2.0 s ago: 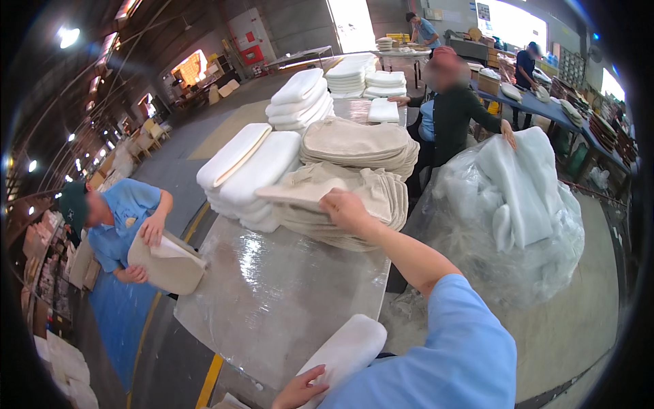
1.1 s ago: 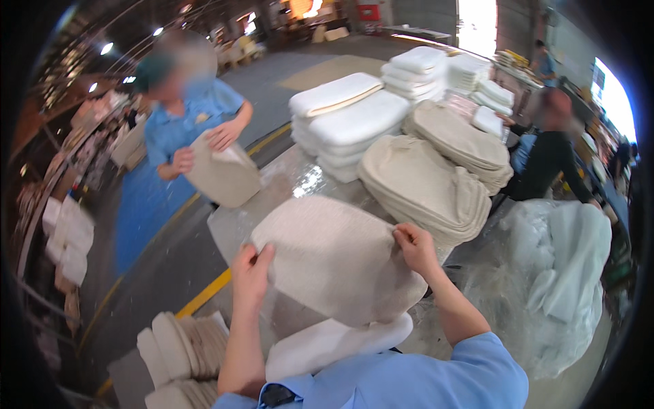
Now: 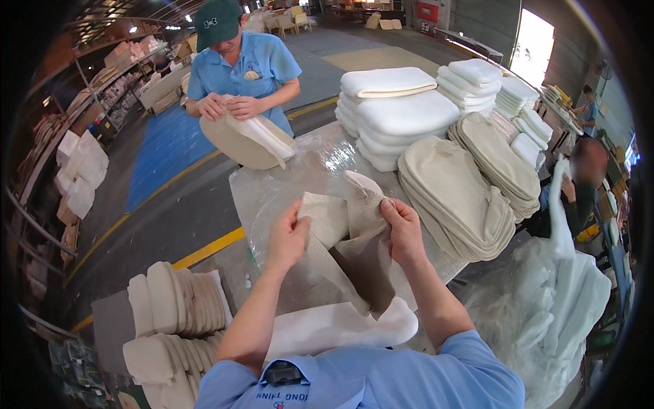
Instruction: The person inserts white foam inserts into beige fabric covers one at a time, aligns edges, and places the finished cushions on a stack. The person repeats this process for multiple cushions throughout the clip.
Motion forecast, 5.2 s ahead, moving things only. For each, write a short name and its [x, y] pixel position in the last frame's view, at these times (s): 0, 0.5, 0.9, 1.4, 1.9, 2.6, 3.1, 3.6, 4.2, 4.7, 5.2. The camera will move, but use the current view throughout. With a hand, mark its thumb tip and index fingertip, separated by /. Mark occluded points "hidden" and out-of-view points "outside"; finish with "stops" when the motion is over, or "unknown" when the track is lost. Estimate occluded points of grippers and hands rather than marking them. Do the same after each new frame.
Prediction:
beige fabric cover: [349, 243] [372, 218] [379, 216] [264, 214] [207, 259] [194, 258] [215, 245] [311, 269] [356, 294] [335, 333] [339, 342]
white foam insert: [342, 327] [342, 327] [342, 327] [342, 327] [331, 327] [327, 323] [325, 336] [282, 340] stops
left hand: [307, 217]/[307, 202] [333, 228]/[354, 231] [324, 192]/[350, 189] [195, 205]/[216, 190] [154, 247]/[167, 232] [139, 255]/[150, 238] [164, 233]/[177, 219] [221, 254]/[268, 250] [288, 314]/[307, 303] [294, 334]/[305, 334] [289, 338]/[296, 338]
right hand: [385, 201]/[375, 206] [353, 215]/[351, 224] [354, 248]/[354, 236] [422, 298]/[422, 276] [393, 342]/[379, 317] [392, 328]/[383, 312] [390, 349]/[376, 326] [377, 268]/[371, 228] [452, 283]/[455, 269] [275, 311]/[279, 315] [301, 358]/[310, 351]

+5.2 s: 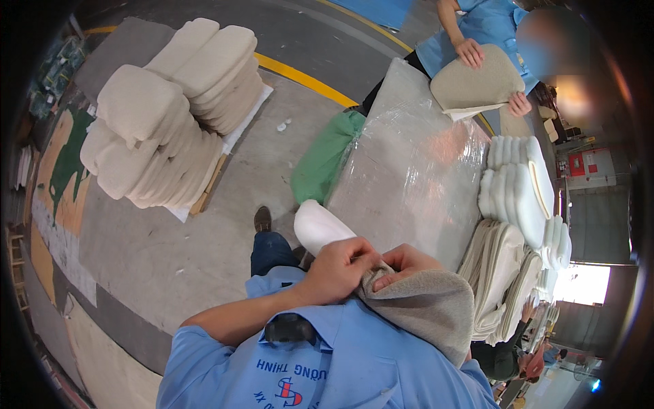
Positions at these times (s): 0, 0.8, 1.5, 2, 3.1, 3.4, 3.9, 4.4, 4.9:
beige fabric cover: [427, 307] [412, 287] [364, 252] [361, 240] [341, 237] [337, 253] [350, 276] [338, 281] [375, 291]
left hand: [375, 255]/[373, 258] [341, 266]/[358, 264] [292, 225]/[302, 230] [290, 222]/[299, 229] [300, 227]/[307, 192] [300, 236]/[312, 211] [305, 219]/[314, 210] [308, 209]/[312, 208] [334, 207]/[338, 212]
right hand: [373, 286]/[367, 279] [348, 242]/[346, 253] [305, 213]/[309, 212] [309, 213]/[307, 210] [356, 198]/[352, 191] [432, 347]/[419, 307] [428, 349]/[429, 343] [400, 367]/[403, 363] [381, 373]/[386, 370]

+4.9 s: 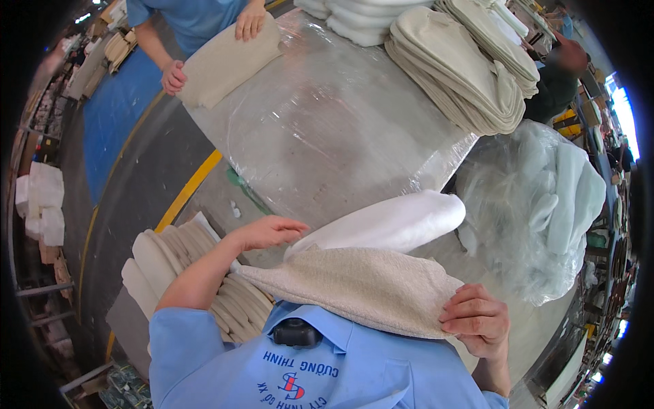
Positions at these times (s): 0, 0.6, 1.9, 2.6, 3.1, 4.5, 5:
beige fabric cover: [363, 289] [353, 285] [398, 275] [410, 295] [401, 273] [384, 276] [369, 265]
left hand: [296, 242]/[305, 234] [277, 220]/[276, 218] [386, 206]/[392, 227] [452, 259]/[455, 268] [455, 228]/[455, 239] [424, 267]/[421, 263] [397, 261]/[400, 245]
right hand: [445, 332]/[445, 328] [434, 345]/[430, 345] [434, 347]/[430, 345] [444, 251]/[429, 238] [420, 254]/[398, 246] [396, 287]/[388, 271] [395, 276]/[403, 271]

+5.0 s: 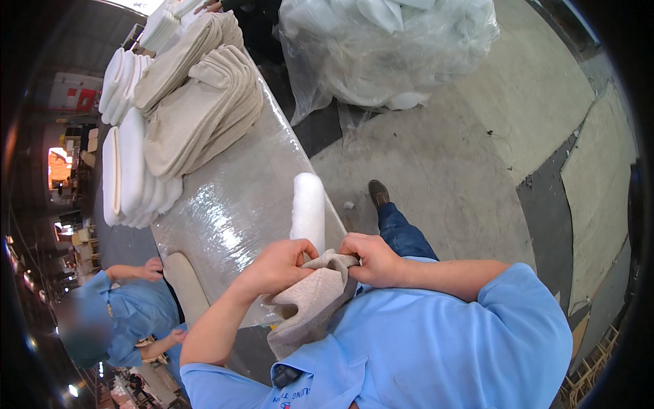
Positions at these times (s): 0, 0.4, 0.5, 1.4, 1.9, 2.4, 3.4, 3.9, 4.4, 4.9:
beige fabric cover: [312, 300] [316, 296] [316, 294] [308, 290] [306, 291] [290, 269] [304, 246] [306, 243] [335, 250] [347, 254]
white foam insert: [308, 213] [308, 213] [308, 213] [308, 213] [308, 213] [304, 185] [318, 181] [320, 188] [341, 194] [349, 196]
left hand: [317, 276]/[312, 259] [313, 265]/[310, 256] [312, 264]/[309, 256] [314, 234]/[312, 233] [316, 253]/[317, 246] [311, 208]/[316, 184] [321, 184]/[325, 187] [317, 187]/[323, 189] [343, 196]/[347, 199] [351, 194]/[355, 197]
right hand: [348, 267]/[346, 258] [350, 267]/[326, 261] [345, 266]/[329, 267] [332, 245]/[323, 239] [333, 239]/[330, 238] [317, 211]/[319, 209] [333, 186]/[325, 191] [328, 193]/[324, 203] [351, 201]/[347, 210] [360, 190]/[349, 204]

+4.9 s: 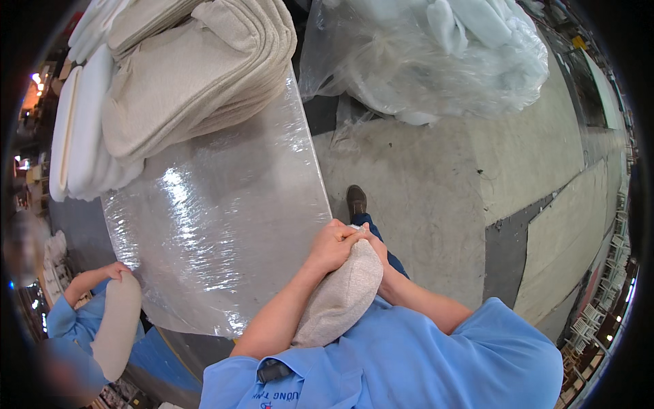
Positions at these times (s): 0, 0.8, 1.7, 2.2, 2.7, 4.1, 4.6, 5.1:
beige fabric cover: [342, 294] [334, 306] [329, 302] [328, 288] [335, 290] [293, 339] [265, 303] [271, 260]
white foam insert: [355, 229] [327, 260] [339, 239] [333, 235] [341, 236] [267, 366] [220, 328] [187, 234]
left hand: [363, 235]/[363, 236] [319, 291]/[311, 296] [309, 267]/[311, 271] [307, 253]/[307, 254] [315, 250]/[313, 249] [236, 345]/[243, 342] [266, 325]/[257, 306] [208, 226]/[218, 214]
right hand: [366, 223]/[350, 234] [369, 220]/[347, 235] [368, 220]/[343, 233] [362, 228]/[340, 234] [357, 237]/[344, 242] [342, 339]/[296, 332] [286, 308]/[260, 288] [279, 302]/[280, 261]

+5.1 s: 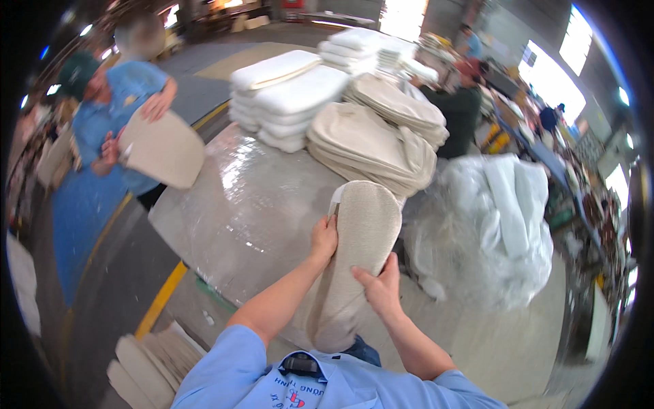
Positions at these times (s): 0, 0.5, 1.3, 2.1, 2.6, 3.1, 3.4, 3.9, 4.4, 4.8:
beige fabric cover: [353, 258] [350, 297] [372, 302] [368, 320] [371, 334] [374, 332] [373, 331] [378, 337] [378, 345] [367, 349]
white foam insert: [336, 202] [385, 259] [389, 272] [387, 281] [382, 292] [379, 288] [381, 289] [354, 297] [344, 304] [337, 307]
left hand: [332, 215]/[335, 219] [360, 273]/[362, 279] [367, 263]/[364, 274] [379, 273]/[371, 282] [379, 297]/[373, 298] [379, 298]/[374, 296] [378, 300]/[375, 298] [384, 319]/[379, 316] [386, 321]/[381, 318] [385, 310]/[380, 310]
right hand: [356, 269]/[374, 252] [399, 284]/[396, 285] [392, 285]/[382, 288] [376, 304]/[369, 303] [402, 297]/[397, 297] [391, 300]/[391, 298] [396, 301]/[396, 300] [400, 312]/[398, 313] [393, 311]/[393, 315] [393, 318]/[394, 319]

